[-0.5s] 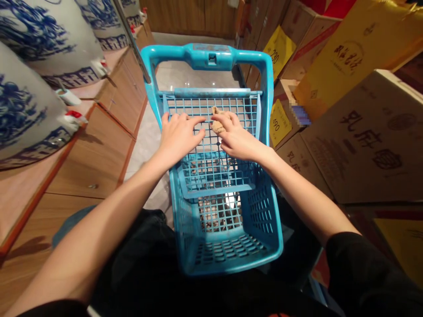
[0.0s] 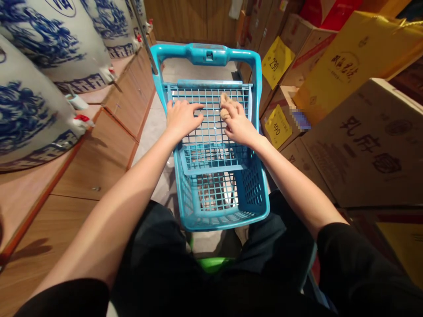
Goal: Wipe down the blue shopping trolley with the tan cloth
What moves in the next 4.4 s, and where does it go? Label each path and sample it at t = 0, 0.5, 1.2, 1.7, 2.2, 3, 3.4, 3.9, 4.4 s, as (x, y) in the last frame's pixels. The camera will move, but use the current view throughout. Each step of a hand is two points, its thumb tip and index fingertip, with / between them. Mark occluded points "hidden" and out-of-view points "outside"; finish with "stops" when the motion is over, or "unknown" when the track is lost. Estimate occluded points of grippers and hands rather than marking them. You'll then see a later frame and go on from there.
tan cloth: (225, 107) (215, 121) (231, 111) (231, 117) (228, 129) (242, 108) (237, 99) (244, 95) (246, 95)
left hand: (202, 114)/(204, 107) (202, 108)/(202, 103) (206, 110)/(202, 105) (211, 112)/(203, 106) (211, 112)/(204, 107) (207, 116)/(208, 111) stops
right hand: (220, 125)/(216, 119) (219, 134)/(207, 128) (226, 125)/(219, 119) (230, 130)/(221, 125) (229, 143)/(219, 138) (242, 119)/(232, 120) (235, 108)/(228, 110) (241, 106)/(235, 102) (232, 109)/(231, 101)

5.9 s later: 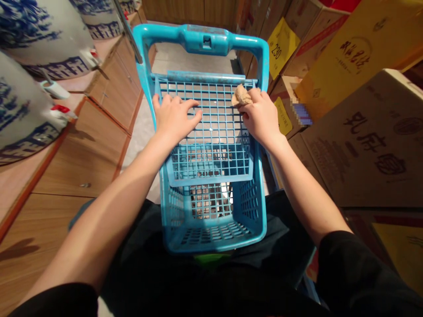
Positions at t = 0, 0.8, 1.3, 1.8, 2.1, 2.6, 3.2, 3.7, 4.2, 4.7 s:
tan cloth: (241, 97) (235, 124) (230, 141) (236, 130) (233, 136) (234, 136) (239, 135) (246, 134) (244, 141) (236, 161)
left hand: (203, 111)/(202, 107) (202, 110)/(201, 108) (198, 112)/(196, 106) (197, 115)/(194, 105) (195, 111)/(195, 106) (196, 111)/(195, 105) (225, 179)/(230, 143) (217, 183)/(219, 167) stops
right hand: (241, 112)/(231, 107) (241, 151)/(219, 141) (239, 151)/(232, 155) (241, 142)/(235, 144) (230, 180)/(218, 151) (228, 180)/(211, 151) (234, 182)/(220, 151) (244, 158)/(231, 147) (249, 156)/(240, 160) (243, 172)/(240, 181)

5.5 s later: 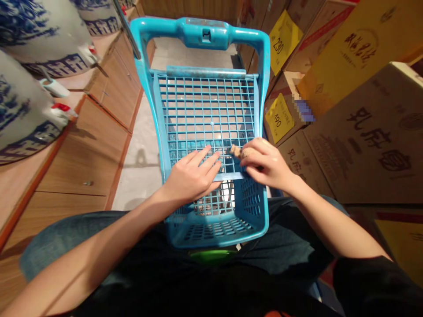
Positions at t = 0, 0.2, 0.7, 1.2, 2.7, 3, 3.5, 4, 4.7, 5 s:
blue shopping trolley: (210, 137) (209, 133) (206, 128) (199, 106) stops
tan cloth: (238, 153) (228, 159) (234, 132) (220, 118) (238, 102) (221, 116) (230, 112) (219, 121) (222, 119) (221, 132)
left hand: (220, 180)/(218, 164) (219, 179)/(219, 163) (217, 170)/(216, 153) (207, 140)/(208, 129) (211, 148)/(211, 136) (212, 149)/(212, 137) (212, 149)/(210, 140) (213, 147)/(203, 147) (213, 146)/(204, 147) (213, 146)/(228, 135)
right hand: (247, 162)/(240, 168) (238, 169)/(230, 172) (240, 146)/(229, 140) (224, 131)/(213, 130) (238, 117)/(229, 116) (230, 130)/(219, 129) (233, 127)/(221, 119) (224, 134)/(213, 129) (224, 129)/(214, 103) (213, 149)/(232, 93)

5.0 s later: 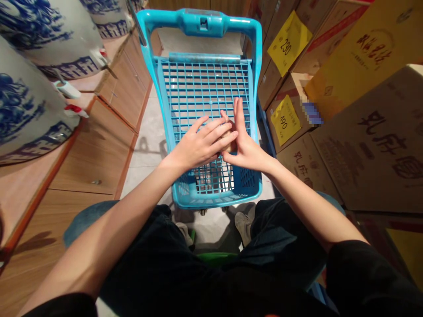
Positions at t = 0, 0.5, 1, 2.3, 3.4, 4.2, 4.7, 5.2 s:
tan cloth: (229, 136) (227, 138) (206, 123) (205, 128) (218, 134) (202, 143) stops
left hand: (220, 150)/(235, 139) (221, 153)/(228, 138) (202, 133)/(214, 129) (202, 139)/(208, 141) (214, 145)/(222, 144) (196, 148)/(202, 152) (195, 154)/(204, 153) (190, 150)/(198, 150)
right hand: (221, 153)/(242, 98) (236, 149)/(227, 121) (239, 149)/(225, 128) (239, 150)/(225, 129) (234, 147)/(224, 128) (238, 149)/(226, 128) stops

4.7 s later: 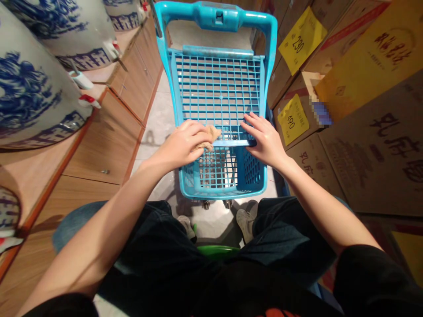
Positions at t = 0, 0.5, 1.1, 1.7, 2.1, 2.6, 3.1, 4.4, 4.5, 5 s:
blue shopping trolley: (219, 106) (218, 106) (217, 106) (217, 107) (217, 107) (218, 107) (217, 106) (219, 110) (220, 113) (229, 125)
tan cloth: (210, 137) (209, 135) (203, 129) (197, 123) (199, 119) (196, 117) (186, 120) (184, 123) (181, 121) (214, 160)
left hand: (204, 146)/(212, 146) (199, 143)/(207, 143) (198, 138)/(206, 140) (196, 133)/(201, 135) (197, 130)/(203, 131) (193, 128)/(195, 132) (184, 132)/(185, 137) (182, 132)/(184, 139) (176, 128)/(179, 133) (204, 167)/(203, 177)
right hand: (245, 145)/(235, 123) (247, 144)/(235, 124) (245, 146)/(234, 123) (245, 146)/(233, 123) (246, 146)/(234, 124) (247, 146)/(235, 124) (247, 146)/(235, 124) (251, 147)/(239, 131) (253, 150)/(240, 135) (265, 164)/(251, 149)

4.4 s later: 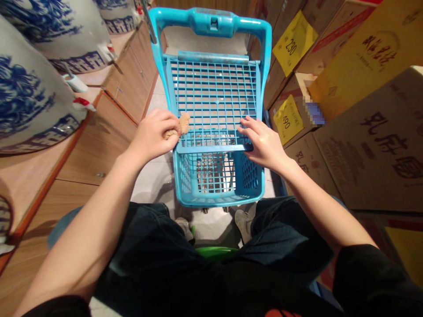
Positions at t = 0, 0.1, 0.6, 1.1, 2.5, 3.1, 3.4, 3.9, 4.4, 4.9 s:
blue shopping trolley: (215, 112) (215, 115) (225, 126) (223, 125) stops
tan cloth: (180, 125) (176, 123) (209, 161) (211, 155) (204, 135) (187, 120) (198, 133) (192, 132) (194, 140) (192, 132)
left hand: (178, 134)/(180, 140) (172, 130)/(175, 135) (200, 168)/(199, 178) (214, 164)/(217, 172) (196, 143)/(200, 150) (185, 131)/(196, 125) (193, 140)/(197, 146) (185, 136)/(189, 143) (186, 141)/(187, 149) (187, 133)/(189, 140)
right hand: (247, 148)/(234, 132) (248, 151)/(235, 136) (261, 164)/(246, 149) (258, 164)/(245, 148) stops

